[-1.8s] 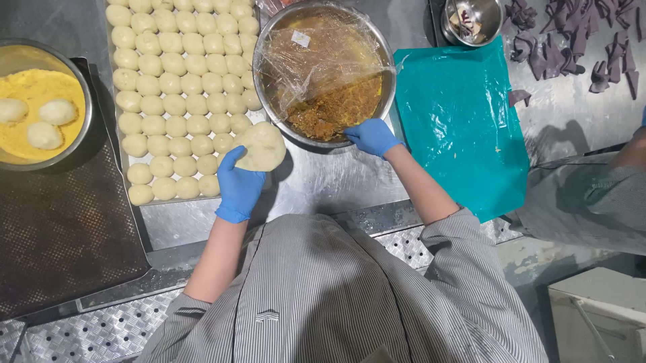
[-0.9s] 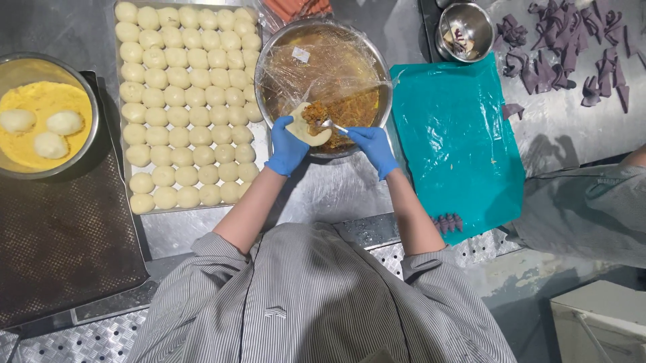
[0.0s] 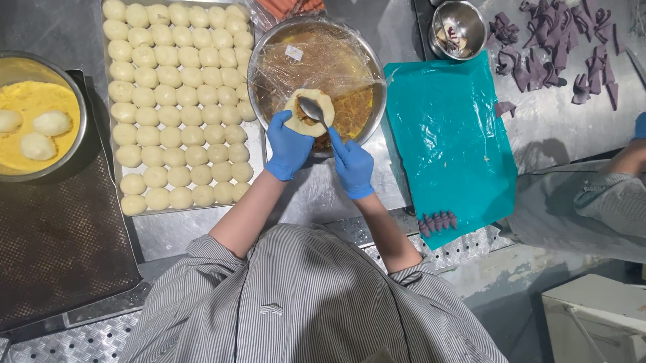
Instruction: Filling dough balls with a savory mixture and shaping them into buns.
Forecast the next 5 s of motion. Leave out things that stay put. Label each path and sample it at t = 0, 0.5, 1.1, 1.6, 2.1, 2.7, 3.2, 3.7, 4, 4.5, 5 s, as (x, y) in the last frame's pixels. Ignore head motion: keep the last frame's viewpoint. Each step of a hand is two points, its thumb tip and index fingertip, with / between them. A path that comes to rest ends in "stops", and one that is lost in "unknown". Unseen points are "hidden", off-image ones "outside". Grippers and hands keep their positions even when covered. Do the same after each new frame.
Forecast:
pale dough piece: (309, 112) (258, 120) (248, 126) (249, 125) (246, 128) (298, 105) (289, 111) (295, 132) (298, 135) (314, 145) (311, 148)
metal spoon: (317, 114) (324, 126) (331, 133) (318, 135) (320, 147) (306, 114) (337, 129) hidden hidden hidden (360, 135)
left hand: (288, 113)/(304, 88) (236, 119)/(247, 99) (227, 127)/(238, 111) (228, 126)/(240, 107) (225, 128)/(235, 109) (271, 96)/(293, 86) (282, 104)/(284, 88) (298, 129)/(297, 108) (303, 135)/(303, 112) (314, 144)/(322, 116) (319, 150)/(315, 113)
right hand: (336, 148)/(331, 129) (336, 136)/(336, 137) (340, 139)/(342, 139) (331, 146)/(330, 144) (331, 150)/(326, 147) (327, 143)/(321, 126) (349, 135)/(351, 132) (328, 138)/(324, 125) (329, 140)/(331, 128) (332, 147)/(326, 131) (323, 157)/(320, 145)

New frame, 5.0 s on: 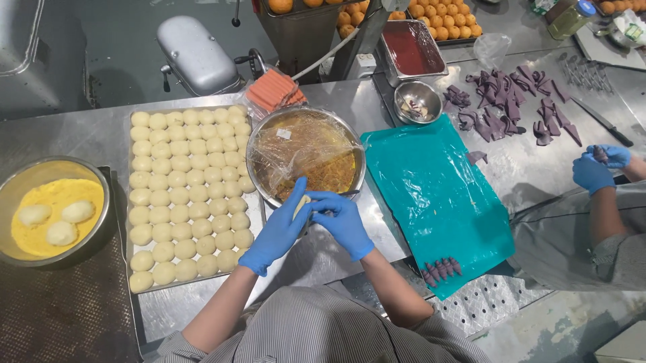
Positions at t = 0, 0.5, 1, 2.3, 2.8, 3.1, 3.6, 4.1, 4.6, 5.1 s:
pale dough piece: (302, 209) (302, 234) (308, 221) (310, 220) (307, 210) (299, 223) (288, 227) (288, 219) (274, 192) (261, 200)
left hand: (308, 208)/(301, 180) (307, 200)/(316, 207) (307, 213)/(305, 216) (307, 225)/(310, 207) (308, 207)/(306, 184) (297, 195)/(313, 203) (295, 191)/(306, 201) (278, 191)/(292, 197) (256, 183)/(273, 179) (255, 189)/(260, 179)
right hand: (313, 215)/(309, 205) (308, 226)/(306, 218) (308, 231)/(302, 222) (314, 220)/(313, 213) (314, 215)/(312, 200) (308, 224)/(300, 210) (296, 231)/(284, 214) (294, 218)/(279, 204) (285, 220)/(265, 194) (283, 229)/(273, 217)

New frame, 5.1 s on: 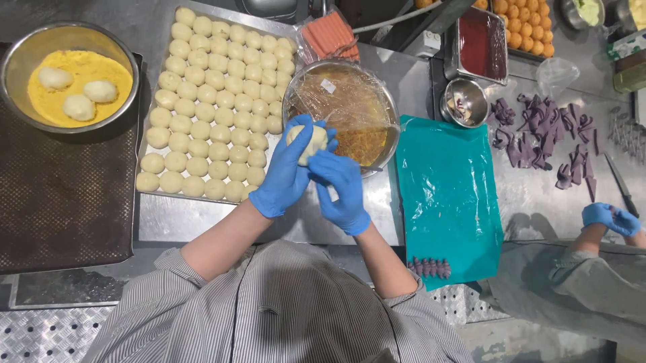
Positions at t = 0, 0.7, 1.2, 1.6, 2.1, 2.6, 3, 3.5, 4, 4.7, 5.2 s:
pale dough piece: (307, 142) (269, 140) (222, 141) (92, 50) (108, 52) stops
pale dough piece: (275, 124) (275, 124) (275, 124) (275, 124) (275, 124) (275, 124) (275, 124) hidden hidden (287, 148) (304, 197)
left hand: (303, 128)/(309, 120) (236, 118)/(268, 116) (199, 125)/(212, 112) (102, 43)/(70, 25) (217, 136)/(211, 120) (252, 131)/(252, 122) (271, 129)/(269, 129) (287, 124)/(287, 123) (277, 98)/(274, 101) (282, 153)/(274, 144) (298, 190)/(296, 191)
right hand: (317, 180)/(314, 164) (287, 167)/(274, 153) (231, 155)/(229, 116) (271, 172)/(267, 152) (274, 175)/(274, 173) (375, 290)/(354, 284) (373, 300)/(374, 283) (351, 195)/(342, 197) (355, 191)/(347, 195) (321, 187)/(314, 186) (306, 192)/(307, 187)

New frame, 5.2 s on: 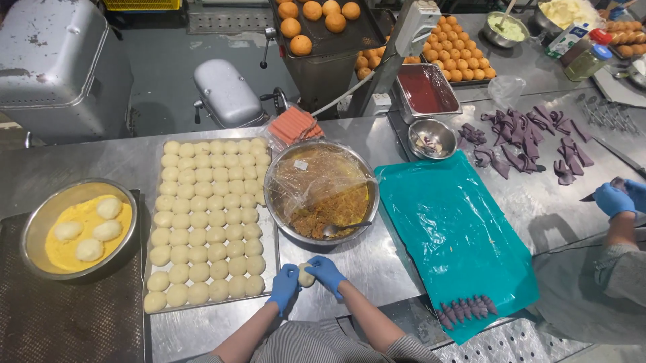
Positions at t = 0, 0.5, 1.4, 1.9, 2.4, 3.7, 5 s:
pale dough piece: (306, 274) (308, 268) (310, 269) (309, 260) (305, 264) (293, 261) (297, 267)
left hand: (298, 269)/(297, 271) (300, 291)/(308, 262) (305, 281)/(308, 254) (306, 291)/(304, 270) (295, 303)/(297, 274) (296, 292)/(290, 268) (260, 238)/(264, 246)
right hand: (306, 269)/(306, 263) (310, 282)/(310, 258) (318, 284)/(307, 256) (313, 297)/(308, 268) (311, 301)/(307, 271) (300, 293)/(303, 267) (298, 262)/(302, 255)

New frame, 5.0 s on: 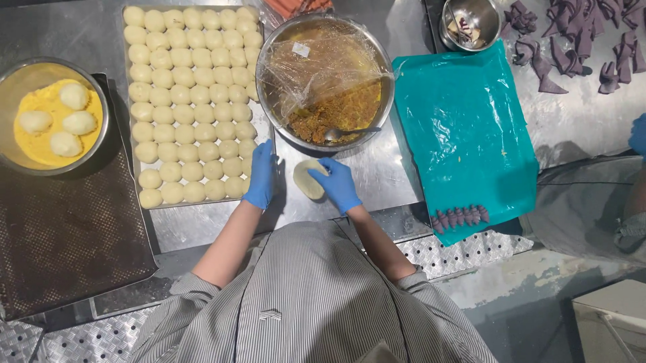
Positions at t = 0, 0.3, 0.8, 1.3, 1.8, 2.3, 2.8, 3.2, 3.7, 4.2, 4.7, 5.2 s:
metal spoon: (349, 132) (349, 132) hidden hidden hidden (351, 140) (336, 130) (342, 143) (343, 144) (326, 118) (341, 125) (334, 147)
pale dough piece: (310, 178) (299, 136) (320, 149) (315, 156) (307, 155) (279, 146) (256, 147) (244, 149) (274, 140) (308, 115) (285, 128) (258, 142)
left hand: (269, 143)/(272, 151) (274, 115)/(308, 105) (304, 155)/(320, 134) (294, 159)/(320, 143) (291, 163)/(312, 136) (264, 157)/(276, 130) (242, 158)/(250, 136) (230, 159)/(237, 136) (262, 135)/(276, 123) (287, 109)/(305, 93) (277, 128)/(282, 108) (242, 143)/(255, 126)
right hand: (310, 173)/(315, 166) (299, 174)/(299, 149) (337, 129)/(340, 134) (346, 131)/(350, 120) (322, 148)/(330, 134) (373, 126)/(384, 116) (341, 126)/(343, 125) (349, 143)/(345, 140) (353, 143)/(348, 143) (345, 141)/(342, 127) (354, 131)/(355, 129) (340, 146)/(341, 145)

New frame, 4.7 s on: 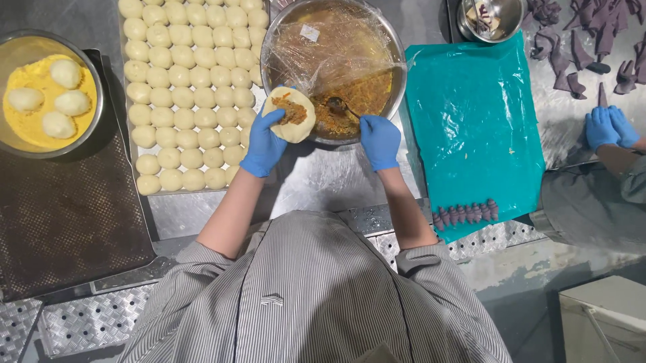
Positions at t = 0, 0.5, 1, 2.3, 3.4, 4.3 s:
metal spoon: (345, 109) (336, 132) (348, 110) hidden hidden hidden
pale dough piece: (289, 114) (260, 127) (292, 112) (313, 122) (324, 139) (308, 154)
left hand: (281, 114)/(286, 92) (242, 128)/(256, 109) (278, 109)/(290, 89) (311, 121)/(307, 84) (325, 132)/(330, 99) (317, 142)/(324, 123)
right hand: (361, 119)/(363, 118) (345, 134)/(346, 132) (367, 122)/(362, 116) (341, 127)/(345, 114) (340, 135)/(341, 113) (325, 155)/(324, 143)

